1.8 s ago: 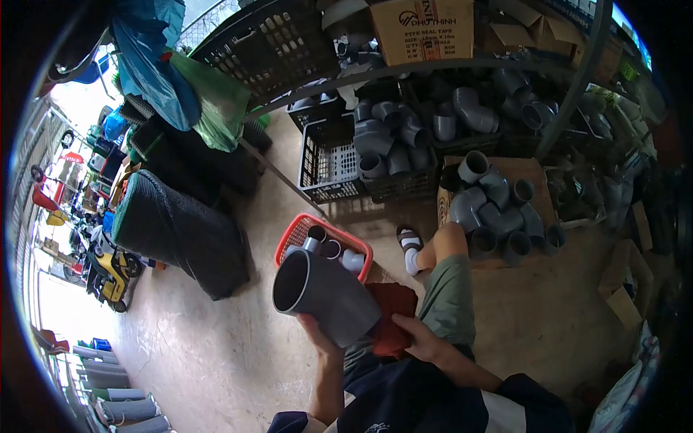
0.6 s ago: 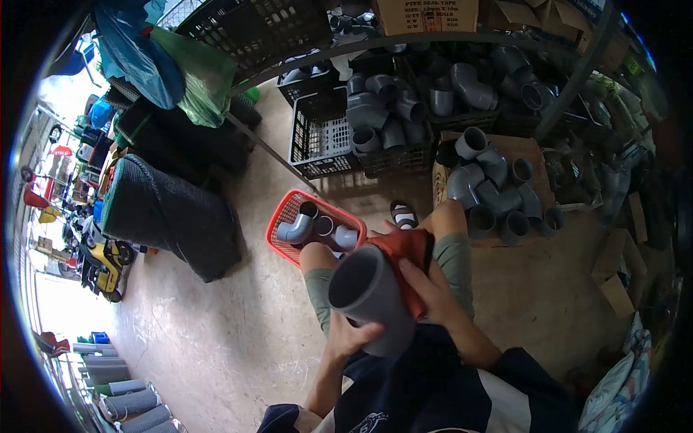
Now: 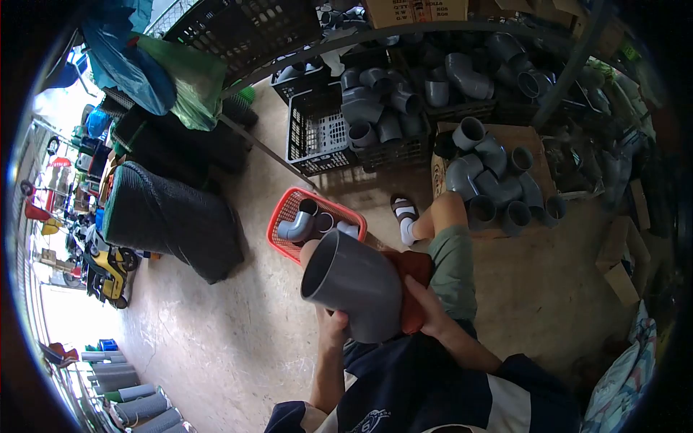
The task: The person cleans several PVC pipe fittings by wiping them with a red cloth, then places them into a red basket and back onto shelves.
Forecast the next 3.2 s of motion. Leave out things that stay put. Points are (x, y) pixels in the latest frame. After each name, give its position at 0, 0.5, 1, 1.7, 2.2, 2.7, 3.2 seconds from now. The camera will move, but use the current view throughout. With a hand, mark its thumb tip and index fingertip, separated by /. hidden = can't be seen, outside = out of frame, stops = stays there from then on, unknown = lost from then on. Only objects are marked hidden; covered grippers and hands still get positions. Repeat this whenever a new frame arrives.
gray PVC elbow fitting: (354, 287) (364, 295) (371, 296) (440, 280) (491, 245) (558, 168) (549, 174)
red cloth: (413, 284) (389, 258) (404, 292) (439, 276) (501, 267) (566, 166) (555, 169)
left hand: (333, 313)/(328, 270) (371, 319)/(328, 261) (310, 301)/(330, 262) (399, 304)/(381, 260) (454, 233)/(461, 235) (387, 271)/(386, 261) (339, 293)/(338, 285)
right hand: (399, 282)/(387, 266) (380, 273)/(372, 237) (391, 299)/(387, 275) (431, 281)/(417, 263) (491, 270)/(489, 260) (568, 176)/(571, 178) (556, 173)/(560, 171)

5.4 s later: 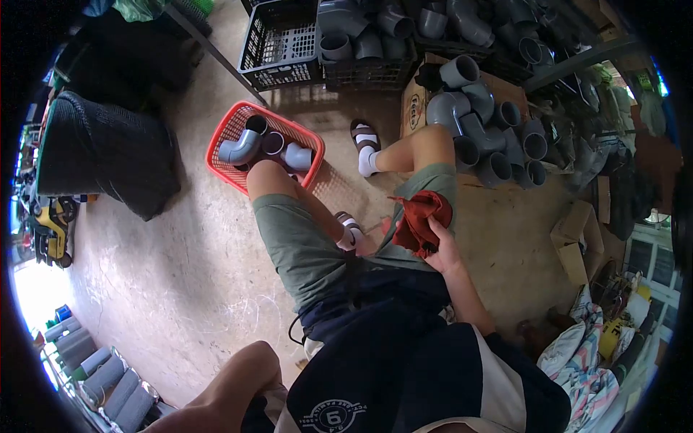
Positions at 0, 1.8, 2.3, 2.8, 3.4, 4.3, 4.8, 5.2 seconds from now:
red cloth: (421, 222) hidden hidden (421, 222) (436, 237) (442, 248) (414, 220) (401, 231)
gray PVC elbow fitting: (286, 177) (286, 177) (286, 177) (286, 177) (286, 177) (278, 176) (208, 209) (298, 275)

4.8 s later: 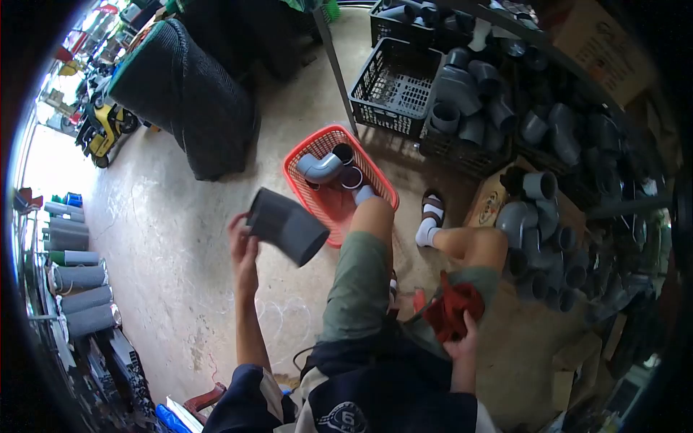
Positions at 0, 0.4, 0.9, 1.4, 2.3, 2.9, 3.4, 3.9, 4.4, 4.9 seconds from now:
red cloth: (453, 311) (444, 321) (417, 330) (457, 299) (430, 325) (419, 339) (456, 302) (457, 304) (442, 359) (424, 350)
gray PVC elbow fitting: (287, 226) (346, 328) (383, 341) (350, 329) (389, 348) (379, 332) (413, 356) (414, 366) (409, 362) (363, 332)
left hand: (250, 233)/(252, 219) (308, 318)/(333, 284) (392, 358)/(341, 276) (298, 323)/(309, 266) (376, 354)/(361, 272) (369, 338)/(328, 261) (409, 374)/(369, 263) (384, 367)/(371, 268) (384, 360)/(386, 283) (298, 345)/(337, 297)
right hand: (468, 311)/(453, 298) (444, 329)/(435, 309) (403, 341)/(402, 306) (475, 301)/(467, 281) (399, 358)/(414, 301) (415, 354)/(410, 306) (441, 328)/(467, 274) (441, 337)/(460, 281) (426, 378)/(436, 339) (410, 362)/(417, 316)

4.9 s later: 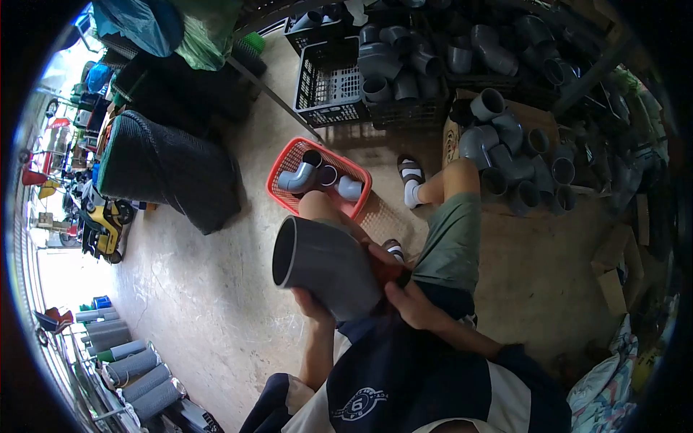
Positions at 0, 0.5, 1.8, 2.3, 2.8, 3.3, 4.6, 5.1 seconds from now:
red cloth: (388, 271) (359, 270) (382, 264) (381, 251) (350, 237) (368, 240) (385, 223) (387, 258)
gray PVC elbow fitting: (326, 267) (318, 246) (319, 263) (329, 230) (322, 257) (320, 271) (341, 244) (335, 253)
left hand: (285, 296)/(306, 252) (310, 257)/(306, 232) (284, 289)/(300, 251) (310, 259)/(319, 230) (308, 274)/(321, 236) (311, 318)/(306, 260) (377, 300)/(300, 238) (324, 286)/(302, 225)
right hand: (378, 284)/(371, 244) (350, 297)/(337, 260) (373, 286)/(361, 251) (368, 291)/(358, 249) (343, 275)/(325, 229) (352, 256)/(342, 220) (383, 223)/(374, 193) (374, 258)/(370, 227)

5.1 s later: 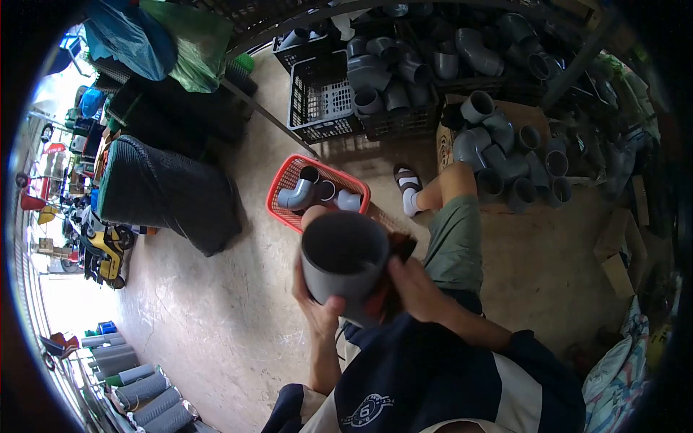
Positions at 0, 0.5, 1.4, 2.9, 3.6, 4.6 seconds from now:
red cloth: (393, 265) (360, 270) (469, 273) (513, 115) (396, 248) (349, 254)
gray PVC elbow fitting: (345, 263) (333, 267) (427, 261) (517, 108) stops
left hand: (336, 296)/(308, 240) (309, 279)/(338, 251) (417, 243)/(410, 240) (354, 263)/(353, 255) (353, 248)/(355, 228) (330, 250)/(335, 242)
right hand: (380, 266)/(373, 237) (365, 277)/(359, 220) (462, 288)/(458, 250) (514, 121)/(517, 109) (422, 213)/(383, 228) (369, 256)/(372, 218)

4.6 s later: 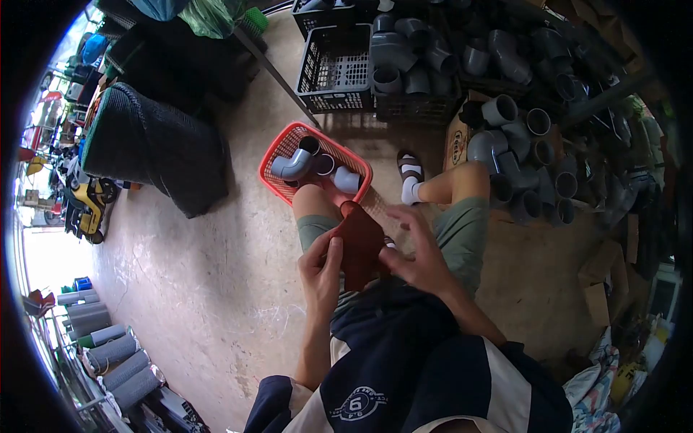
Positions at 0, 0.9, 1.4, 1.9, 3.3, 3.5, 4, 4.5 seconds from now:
red cloth: (358, 246) (378, 263) (378, 250) (368, 249) (372, 260) (378, 256) (380, 225) (368, 200)
left hand: (337, 238)/(342, 229) (348, 266)/(341, 254) (332, 265)/(332, 250) (321, 259)/(327, 237) (339, 239)/(347, 241) (343, 238)/(354, 239) (373, 215)/(363, 205) (359, 216)/(359, 193)
right hand: (381, 252)/(392, 210) (413, 246)/(409, 240) (428, 238)/(414, 217) (418, 223)/(406, 219) (389, 244)/(375, 236) (392, 244)/(381, 238) (395, 213)/(381, 216) (389, 211)/(389, 195)

